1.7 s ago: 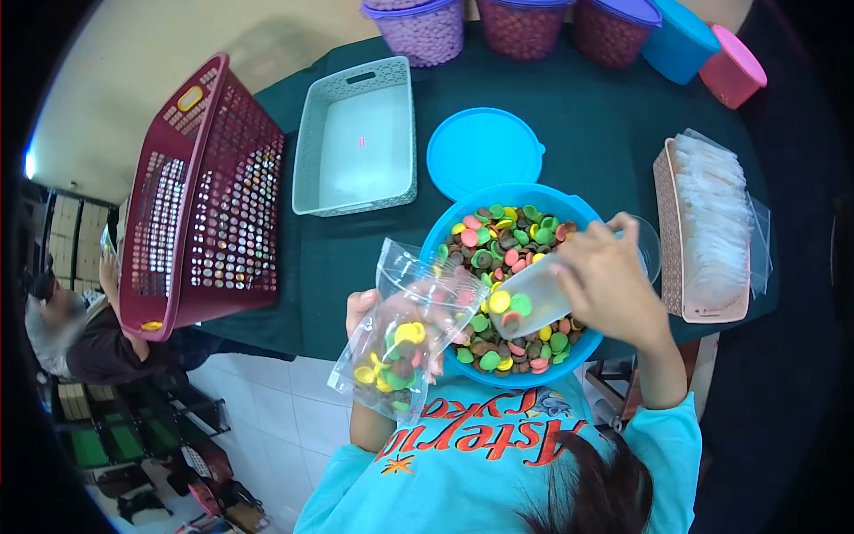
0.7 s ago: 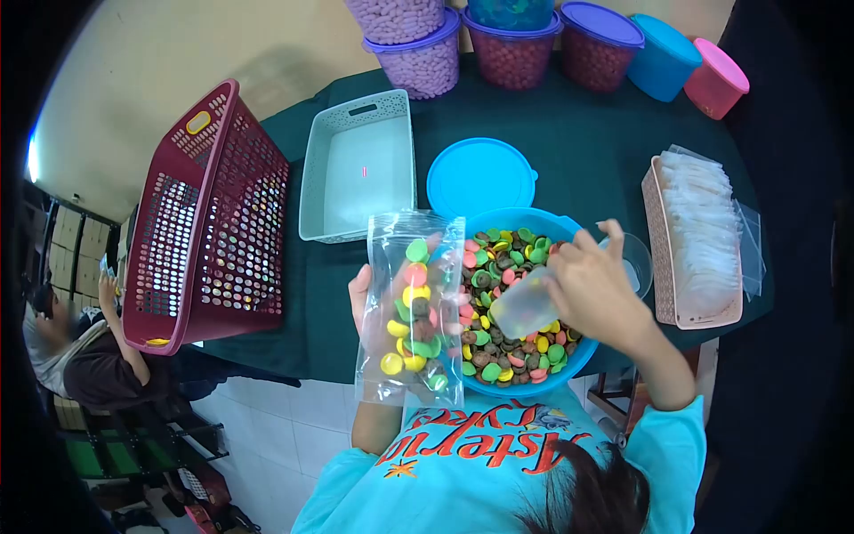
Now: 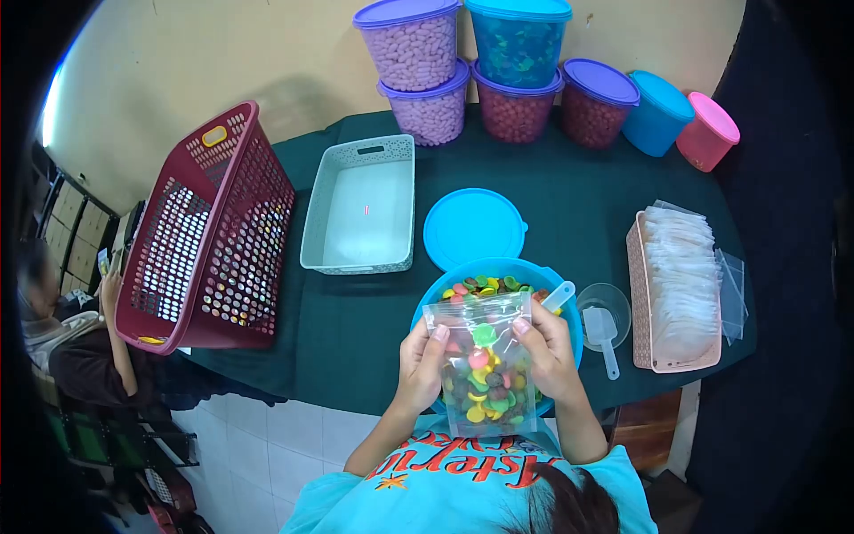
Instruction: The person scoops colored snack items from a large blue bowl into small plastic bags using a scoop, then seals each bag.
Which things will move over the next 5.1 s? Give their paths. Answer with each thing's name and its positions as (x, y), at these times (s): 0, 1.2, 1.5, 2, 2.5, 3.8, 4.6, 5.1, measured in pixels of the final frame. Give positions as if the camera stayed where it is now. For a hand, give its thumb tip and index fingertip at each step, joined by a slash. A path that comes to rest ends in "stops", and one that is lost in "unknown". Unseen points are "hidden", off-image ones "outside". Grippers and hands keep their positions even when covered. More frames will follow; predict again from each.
clear zip bag: (484, 364) (482, 395) (475, 407) (469, 413) (475, 413) (248, 434) (214, 333) (144, 294)
left hand: (439, 329)/(458, 315) (476, 363)/(478, 357) (473, 382)/(489, 368) (472, 390)/(478, 376) (457, 388)/(462, 377) (227, 420)/(231, 414) (209, 388)/(216, 367) (207, 397)/(213, 383)
right hand: (517, 323)/(502, 323) (503, 364)/(503, 360) (487, 379)/(494, 360) (472, 381)/(478, 368) (500, 382)/(502, 378) (260, 407)/(261, 408) (211, 338)/(229, 337) (153, 310)/(162, 268)

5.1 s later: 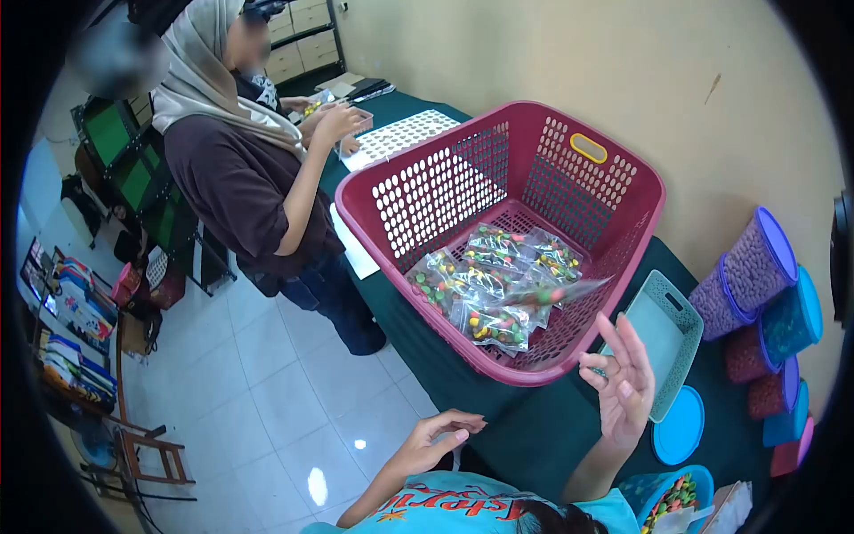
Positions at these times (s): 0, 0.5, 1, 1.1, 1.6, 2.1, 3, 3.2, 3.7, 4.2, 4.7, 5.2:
left hand: (465, 433)/(478, 419) (473, 482)/(488, 471) outside outside unknown
right hand: (623, 381)/(623, 317) (591, 503)/(594, 481) outside outside unknown

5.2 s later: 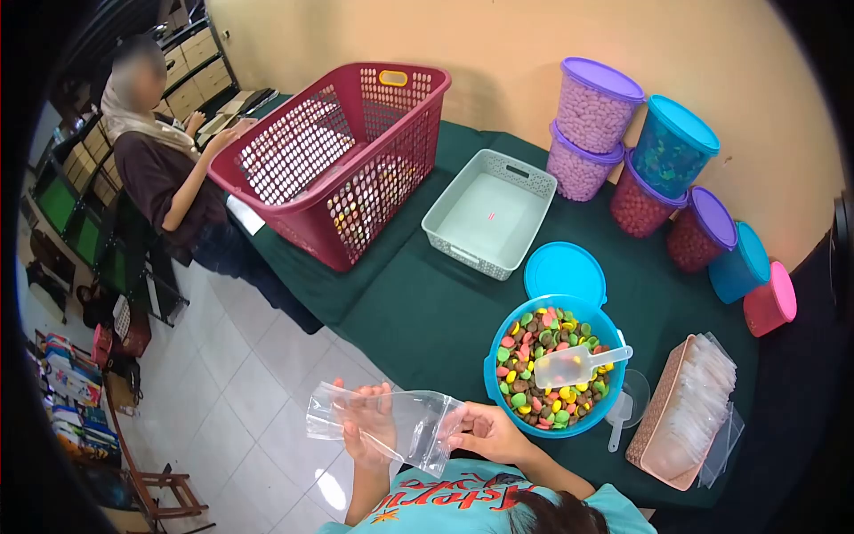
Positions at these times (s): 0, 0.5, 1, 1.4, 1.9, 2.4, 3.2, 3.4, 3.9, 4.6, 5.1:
clear zip bag: (384, 425) (412, 351) (459, 348) (492, 346) (504, 346) (500, 334) (513, 312) (521, 314) (524, 326) (492, 314) (481, 318)
left hand: (342, 426)/(332, 376) (352, 362)/(363, 293) (479, 445)/(520, 347) (493, 428)/(531, 335) (506, 421)/(532, 315) (512, 409)/(535, 318) (480, 304)/(457, 247) (463, 308)/(467, 293) (455, 318)/(460, 314) (525, 366)/(553, 314) (489, 355)/(492, 292)
right hand: (450, 442)/(438, 425) (473, 399)/(467, 392) (500, 390)/(501, 393) (508, 374)/(507, 368) (516, 367)/(517, 366) (530, 357)/(544, 351) (553, 352)/(553, 341) (566, 353)/(568, 344) (577, 352)/(572, 351) (541, 366)/(537, 351) (599, 349)/(602, 336)

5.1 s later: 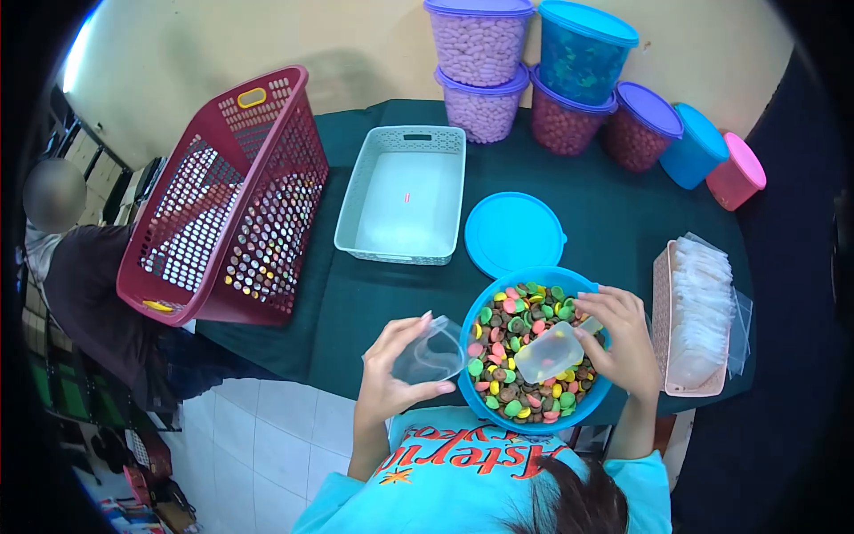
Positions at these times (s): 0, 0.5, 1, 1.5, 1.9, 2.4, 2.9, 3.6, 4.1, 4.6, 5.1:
translucent plastic scoop: (558, 348) (572, 306) (538, 289) (519, 302) (533, 323) (542, 334) (503, 341) (529, 338) (523, 291) (503, 317) (532, 348)
clear zip bag: (430, 354) (422, 361) (443, 376) (443, 375) (444, 372) (455, 365) (459, 363) (464, 366) (428, 379) (447, 369) (446, 363)
left hand: (456, 390)/(430, 318) (446, 400)/(415, 325) (462, 414)/(444, 341) (464, 414)/(447, 341) (463, 411)/(447, 337) (479, 408)/(460, 328) (493, 405)/(472, 322) (488, 413)/(468, 325) (410, 443)/(433, 335) (433, 420)/(456, 331) (431, 413)/(451, 324)
right hand: (583, 330)/(581, 312) (592, 301)/(600, 299) (558, 293)/(560, 284) (543, 301)/(533, 284) (556, 314)/(545, 307) (556, 305)/(563, 314) (533, 325)/(543, 321) (563, 321)/(568, 310) (556, 289)/(540, 274) (528, 306)/(514, 297) (545, 328)/(537, 322)

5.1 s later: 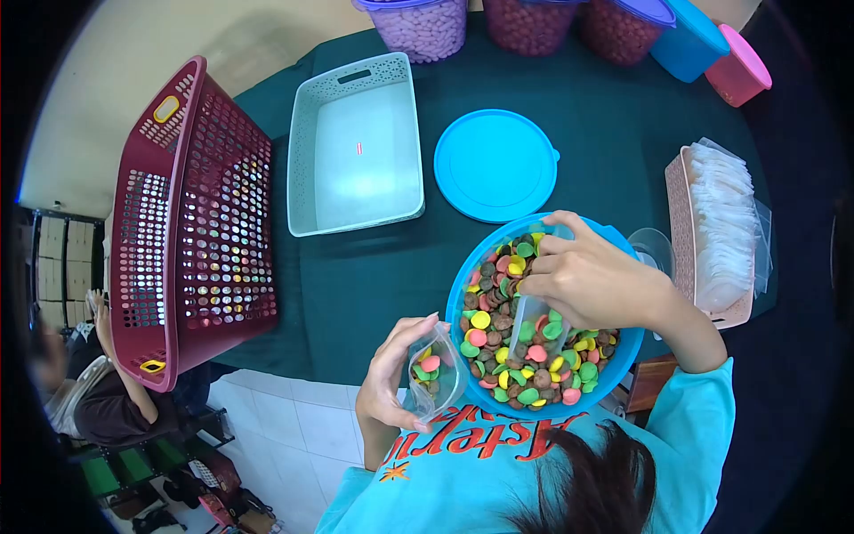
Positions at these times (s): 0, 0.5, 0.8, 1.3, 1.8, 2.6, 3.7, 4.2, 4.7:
translucent plastic scoop: (539, 323) (548, 311) (498, 335) (562, 319) (583, 312) stops
clear zip bag: (432, 374) (445, 374) (450, 367) (448, 366) (476, 357) (494, 324) (490, 387) (476, 422) (484, 413)
left hand: (426, 438)/(430, 320) (460, 445)/(439, 319) (492, 417)/(453, 314) (486, 412)/(433, 312) (526, 404)/(493, 298) (424, 351)/(424, 304) (467, 407)/(468, 361) (454, 437)/(456, 398) (467, 424)/(469, 386)
right hand: (552, 302)/(540, 294) (560, 280)/(561, 276) (531, 324)/(534, 303) (602, 305)/(604, 288) (542, 386)/(549, 365) (589, 336)/(590, 336) (565, 395)/(565, 372) (560, 411)/(551, 397) (565, 412)/(553, 394)

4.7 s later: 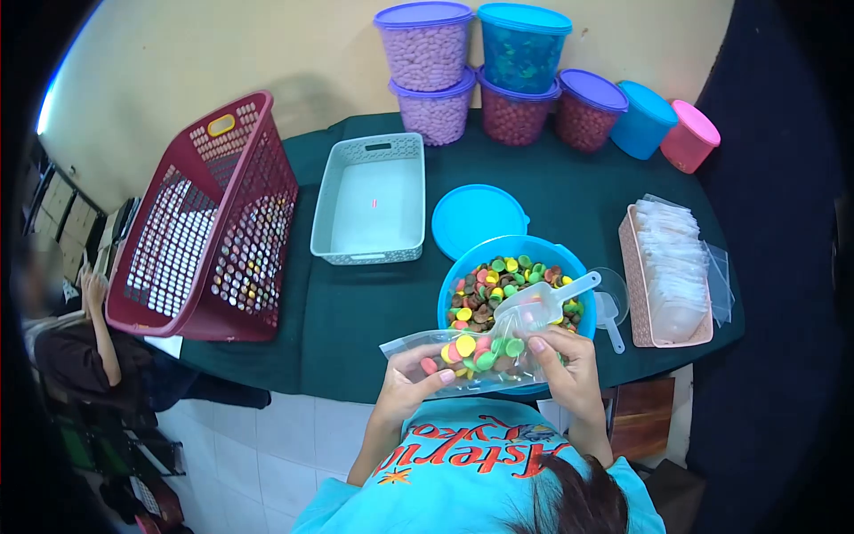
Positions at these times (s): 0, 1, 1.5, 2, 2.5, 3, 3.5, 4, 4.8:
clear zip bag: (467, 360) (472, 310) (465, 341) (444, 353) (549, 390) (587, 437) (558, 458) (462, 453) (339, 433)
left hand: (453, 378)/(454, 349) (448, 331)/(455, 309) (451, 355)/(455, 330) (414, 383)/(431, 340) (509, 425)/(511, 370) (524, 488)/(506, 407) (539, 452)/(541, 444) (442, 443)/(447, 437) (333, 422)/(331, 419)
right hand: (531, 345)/(521, 337) (536, 320)/(533, 307) (541, 339)/(538, 321) (600, 394)/(592, 343) (609, 430)/(601, 377) (603, 428)/(586, 418) (563, 442)/(561, 435) (466, 438)/(465, 433) (350, 423)/(350, 420)

